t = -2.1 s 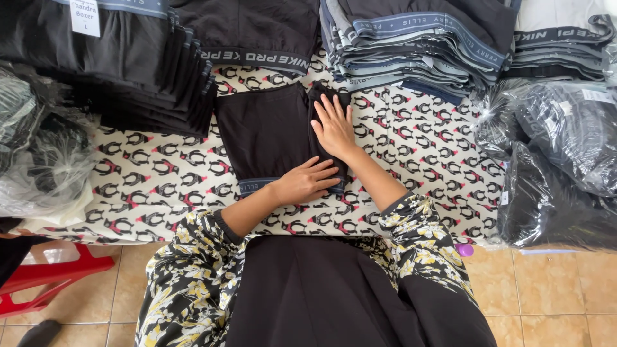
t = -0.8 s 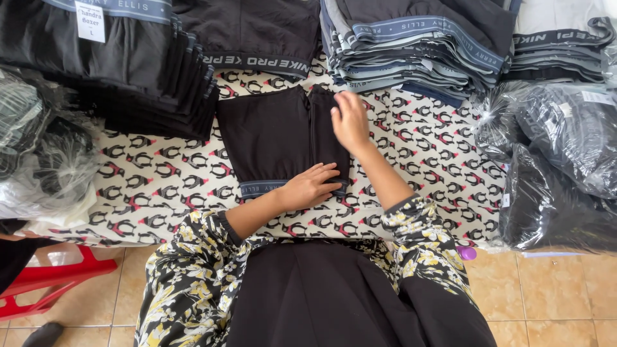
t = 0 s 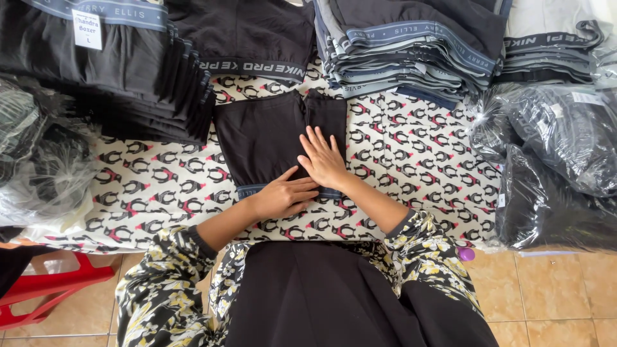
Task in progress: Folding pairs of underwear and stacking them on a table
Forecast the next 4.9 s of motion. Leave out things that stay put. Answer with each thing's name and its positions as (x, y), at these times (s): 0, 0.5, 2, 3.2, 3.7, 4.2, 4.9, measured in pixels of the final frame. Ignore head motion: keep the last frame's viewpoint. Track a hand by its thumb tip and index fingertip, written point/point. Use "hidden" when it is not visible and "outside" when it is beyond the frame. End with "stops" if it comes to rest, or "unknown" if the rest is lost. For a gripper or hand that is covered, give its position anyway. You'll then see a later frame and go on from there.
black boxer briefs with blue Perry Ellis waistband: (282, 145) (282, 145) (287, 145) (304, 144) stops
left hand: (308, 204)/(318, 193) (290, 159)/(289, 165) (242, 103)/(244, 96) (287, 100)/(285, 96) (301, 185)/(294, 169) (286, 197)/(292, 182) (287, 188)/(294, 182)
right hand: (298, 157)/(301, 137) (283, 141)/(287, 119) (258, 187)/(250, 172) (299, 180)/(297, 175) (317, 178)/(317, 174) (318, 199)/(316, 180) (304, 168)/(306, 160)

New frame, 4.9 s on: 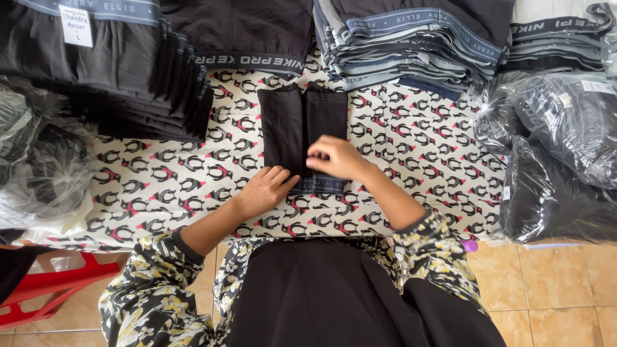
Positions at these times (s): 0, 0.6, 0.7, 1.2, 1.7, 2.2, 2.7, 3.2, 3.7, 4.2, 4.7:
left hand: (290, 184)/(297, 178) (288, 185)/(295, 182) (288, 186)/(296, 182) (295, 185)/(298, 182) (298, 192)/(301, 182) (300, 192)/(304, 181) (301, 191)/(303, 184) (308, 202)/(315, 176) (310, 210)/(320, 184) stops
right hand: (307, 163)/(309, 156) (303, 98)/(309, 97) (302, 101)/(309, 96) (270, 99)/(271, 90) (273, 99)/(273, 83) (313, 176)/(315, 172) (314, 191)/(318, 185) (315, 186)/(319, 184) (317, 151)/(316, 129) (321, 123)/(327, 103) (300, 145)/(297, 118)

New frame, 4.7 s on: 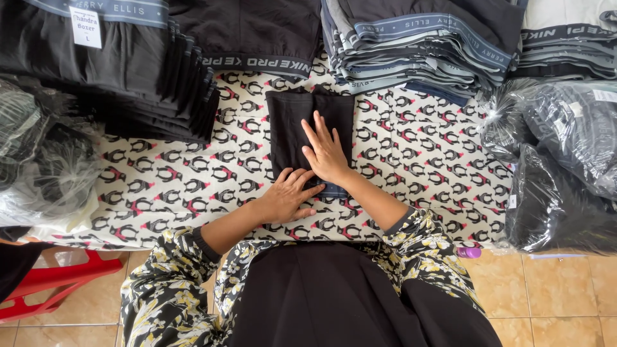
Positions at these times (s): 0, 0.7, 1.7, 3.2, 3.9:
left hand: (317, 212)/(322, 186) (278, 105)/(264, 107) (308, 128)/(311, 115) (301, 199)/(302, 182) (310, 200)/(312, 183)
right hand: (305, 147)/(302, 121) (293, 171)/(294, 139) (292, 171)/(294, 141) (317, 197)/(323, 184) (319, 190)/(320, 186)

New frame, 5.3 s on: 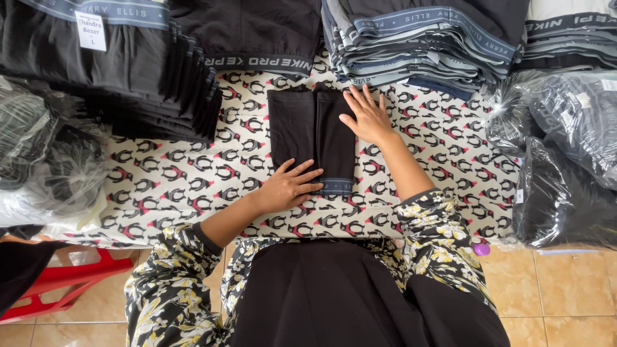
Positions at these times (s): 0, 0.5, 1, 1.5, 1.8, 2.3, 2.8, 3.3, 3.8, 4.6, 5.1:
black boxer briefs with blue Perry Ellis waistband: (312, 141) (313, 141) (313, 142) (314, 141) (313, 140) (313, 139) (316, 163) (317, 150) (316, 146) (315, 140) (315, 141)
left hand: (311, 196)/(321, 187) (303, 193)/(322, 187) (295, 196)/(314, 181) (299, 191)/(304, 185) (299, 180)/(304, 178) (296, 178)/(303, 176) (298, 198)/(304, 198) (298, 132)/(298, 131) (295, 140)/(289, 119) (278, 119)/(264, 110) (280, 125)/(272, 128)
right hand: (340, 117)/(344, 94) (330, 198)/(330, 182) (333, 197)/(331, 183) (334, 197)/(333, 182) (333, 195)/(332, 181) (342, 187)/(336, 179) (349, 208)/(345, 206) (341, 140)/(339, 135) (340, 130)/(343, 118) (349, 124)/(358, 106) (346, 124)/(357, 128)

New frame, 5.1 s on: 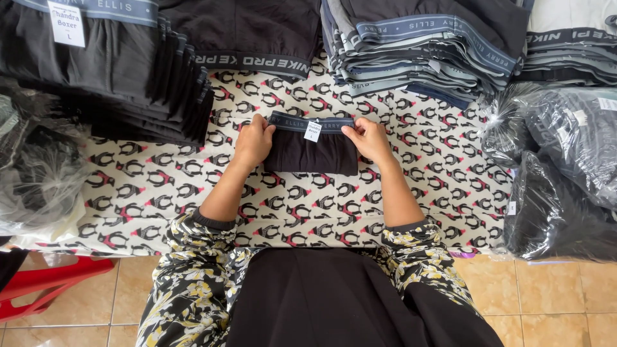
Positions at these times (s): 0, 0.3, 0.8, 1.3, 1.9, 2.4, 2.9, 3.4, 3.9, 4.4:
left hand: (274, 128)/(266, 131) (281, 121)/(267, 120) (295, 135)/(289, 118) (292, 135)/(284, 114) (318, 158)/(309, 131) (318, 157)/(306, 130) (292, 137)/(292, 115) (279, 124)/(275, 119) (297, 134)/(292, 132) (314, 157)/(299, 126)
right hand: (343, 130)/(353, 133) (343, 126)/(350, 126) (338, 126)/(342, 120) (342, 122)/(349, 115) (345, 130)/(355, 131) (345, 135)/(356, 123) (308, 158)/(318, 128) (308, 162)/(316, 128) (307, 160)/(314, 126) (333, 132)/(334, 115)

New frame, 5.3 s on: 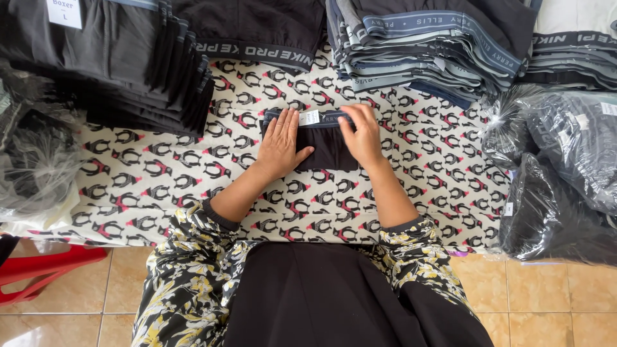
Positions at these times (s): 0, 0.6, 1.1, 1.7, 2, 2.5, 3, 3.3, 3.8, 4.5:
left hand: (314, 150)/(296, 114) (315, 152)/(294, 112) (314, 152)/(306, 117) (316, 151)/(310, 123) (315, 151)/(309, 122) (315, 152)/(309, 119) (312, 149)/(308, 124) (286, 140)/(287, 117) (263, 156)/(268, 143) (265, 161)/(261, 159)
right hand: (339, 116)/(340, 107) (300, 124)/(304, 118) (326, 136)/(321, 135) (320, 151)/(316, 148) (328, 118)/(331, 108) (325, 114)/(328, 113) (326, 148)/(335, 121) (327, 149)/(336, 119) (334, 153)/(340, 123) (343, 172)/(337, 149)

